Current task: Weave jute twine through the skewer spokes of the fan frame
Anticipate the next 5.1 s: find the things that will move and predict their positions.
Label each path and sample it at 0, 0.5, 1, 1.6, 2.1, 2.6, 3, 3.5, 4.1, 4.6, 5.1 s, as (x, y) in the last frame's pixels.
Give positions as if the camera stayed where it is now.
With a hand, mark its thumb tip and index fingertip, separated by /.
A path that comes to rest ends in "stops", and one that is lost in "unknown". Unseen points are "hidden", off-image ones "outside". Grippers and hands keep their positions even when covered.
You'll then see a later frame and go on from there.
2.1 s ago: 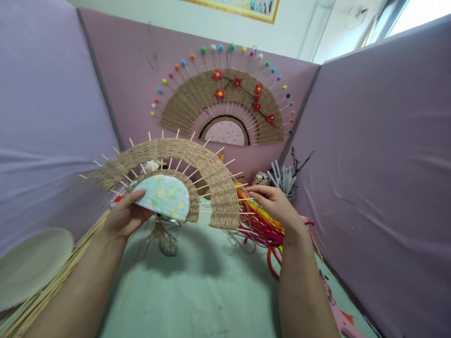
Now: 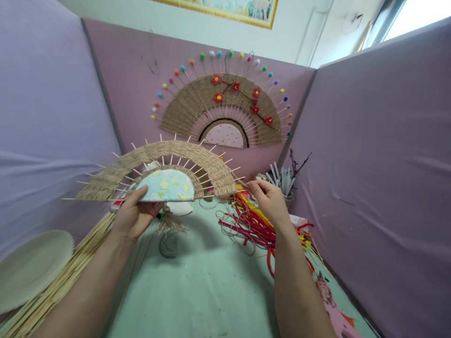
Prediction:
woven jute fan frame with blue center: (169, 168) (165, 163) (172, 169) (171, 170) (169, 170) (167, 169) (167, 170) (176, 174) (179, 177) (180, 183) (181, 185)
jute twine strand: (245, 187) (240, 186) (241, 191) (241, 196) (241, 197) (240, 196) (240, 197) (246, 204) (243, 202) (245, 206) (247, 205)
left hand: (150, 188)/(154, 176) (142, 186)/(147, 174) (144, 187)/(151, 174) (142, 188)/(147, 175) (140, 188)/(146, 175) (140, 188)/(147, 175) (141, 188)/(145, 174) (142, 190)/(149, 180) (146, 192)/(156, 182) stops
right hand: (251, 182)/(246, 187) (244, 187)/(240, 188) (241, 189)/(241, 194) (248, 189)/(255, 196) (249, 191)/(256, 198) (248, 190)/(254, 198) (248, 190)/(253, 197) (249, 193)/(251, 200) (243, 193)/(246, 198) (248, 194)/(248, 199) (252, 193)/(248, 195)

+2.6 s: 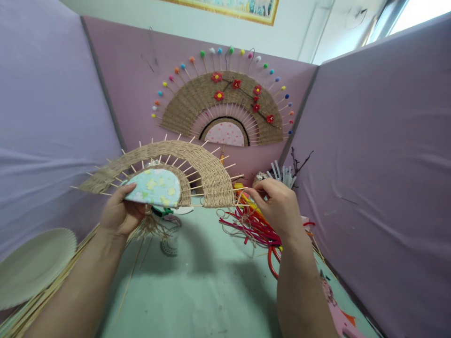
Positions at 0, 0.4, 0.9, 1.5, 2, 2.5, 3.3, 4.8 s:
woven jute fan frame with blue center: (167, 167) (167, 168) (176, 172) (179, 175) (180, 181) (181, 183) (183, 190) (187, 210)
jute twine strand: (240, 194) (240, 195) (246, 202) (243, 201) (245, 204) (247, 204) (239, 203) (236, 201)
left hand: (140, 187)/(147, 173) (141, 186)/(145, 172) (142, 188)/(149, 179) (146, 190)/(156, 181) (147, 191)/(156, 184) (148, 192)/(156, 184) (150, 194)/(158, 186) (158, 212)/(167, 201)
right hand: (248, 189)/(254, 196) (248, 188)/(253, 196) (249, 192)/(251, 199) (243, 192)/(246, 197) (248, 192)/(248, 197) (252, 192)/(248, 194) (240, 193)/(248, 199) (233, 198)/(236, 202)

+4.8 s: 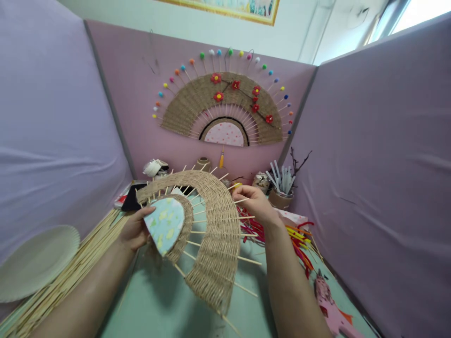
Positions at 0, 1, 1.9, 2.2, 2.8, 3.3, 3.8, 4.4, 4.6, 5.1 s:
woven jute fan frame with blue center: (187, 208) (177, 255) (168, 274) (164, 270) (166, 274) (171, 277) (171, 278) (170, 276) (170, 280) (168, 286)
jute twine strand: (235, 199) (221, 220) (220, 226) (216, 224) (213, 219) (218, 217) (211, 219) (210, 220) (208, 218) (208, 216)
left hand: (159, 210)/(168, 199) (148, 241)/(156, 233) (147, 249)/(155, 250) (143, 247)/(151, 246) (147, 249)/(154, 250) (152, 255)/(155, 252) (151, 256)/(153, 255) (152, 251)/(154, 253) (154, 254)/(154, 256) (156, 255)/(155, 262)
right hand: (232, 196)/(235, 201) (220, 215)/(223, 211) (216, 220)/(220, 214) (218, 219)/(219, 216) (211, 210)/(216, 213) (216, 207)/(220, 209) (208, 213)/(211, 216) (208, 213)/(210, 215) (208, 212)/(207, 214) (209, 209)/(209, 213)

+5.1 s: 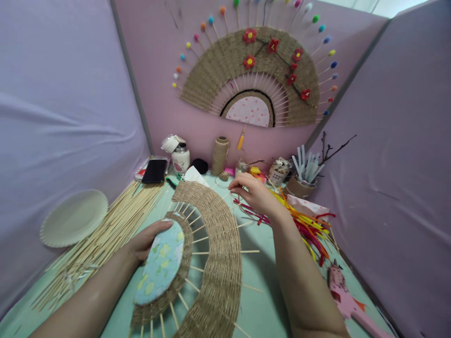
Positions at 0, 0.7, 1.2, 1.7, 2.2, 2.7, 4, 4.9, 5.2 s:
woven jute fan frame with blue center: (188, 253) (189, 258) (188, 255) (190, 263) (191, 267) (192, 268) (198, 272) (209, 280) (209, 279)
jute twine strand: (230, 195) (226, 200) (221, 194) (229, 193) (225, 193) (222, 193) (219, 194) (224, 195) (224, 198)
left hand: (177, 226)/(176, 231) (174, 230)/(178, 231) (179, 224)/(185, 231) (183, 229)/(186, 236) (185, 234)/(189, 238) (186, 236)/(189, 240) (189, 240)/(196, 244) (203, 248)/(205, 257) (202, 247)/(204, 257)
right hand: (231, 189)/(231, 192) (225, 196)/(225, 199) (219, 194)/(222, 199) (228, 186)/(230, 187) (224, 189)/(226, 193) (221, 188)/(221, 191) (218, 191)/(220, 195) (225, 190)/(227, 192) (226, 192)/(228, 194)

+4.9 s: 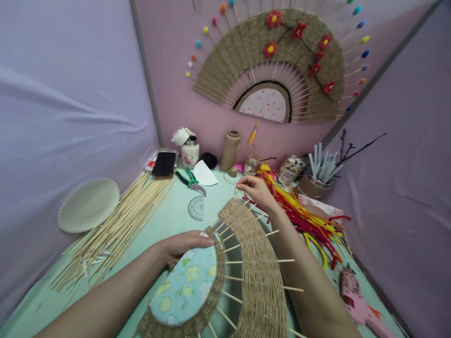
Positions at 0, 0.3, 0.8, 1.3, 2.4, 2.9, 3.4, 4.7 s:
woven jute fan frame with blue center: (220, 275) (220, 274) (214, 264) (216, 258) (219, 266) (218, 269) (216, 268) (205, 262)
jute twine strand: (235, 191) (236, 194) (239, 190) (234, 186) (228, 192) (230, 191) (233, 196) (225, 192)
left hand: (214, 243)/(215, 252) (214, 242)/(214, 252) (208, 232)/(214, 231) (207, 225)/(209, 227) (221, 187)/(218, 191) (218, 189)/(214, 192) (215, 189)/(214, 193) (205, 178)/(213, 180)
right hand: (236, 186)/(238, 187) (239, 187)/(240, 190) (240, 185)/(241, 188) (240, 174)/(230, 188) (234, 185)/(229, 195) (237, 184)/(235, 193) (239, 190)/(237, 200) (234, 194)/(225, 196)

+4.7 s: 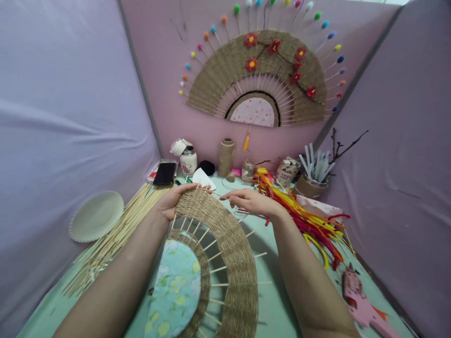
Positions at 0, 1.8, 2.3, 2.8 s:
woven jute fan frame with blue center: (205, 268) (214, 253) stops
jute twine strand: (219, 197) (228, 201) (230, 188) (230, 188)
left hand: (199, 185)/(207, 186) (196, 158)/(169, 145) (195, 155)/(173, 138) (205, 183)/(164, 147)
right hand: (226, 198)/(220, 201) (225, 210)/(227, 213) (227, 209)/(225, 200) (189, 202)/(210, 164)

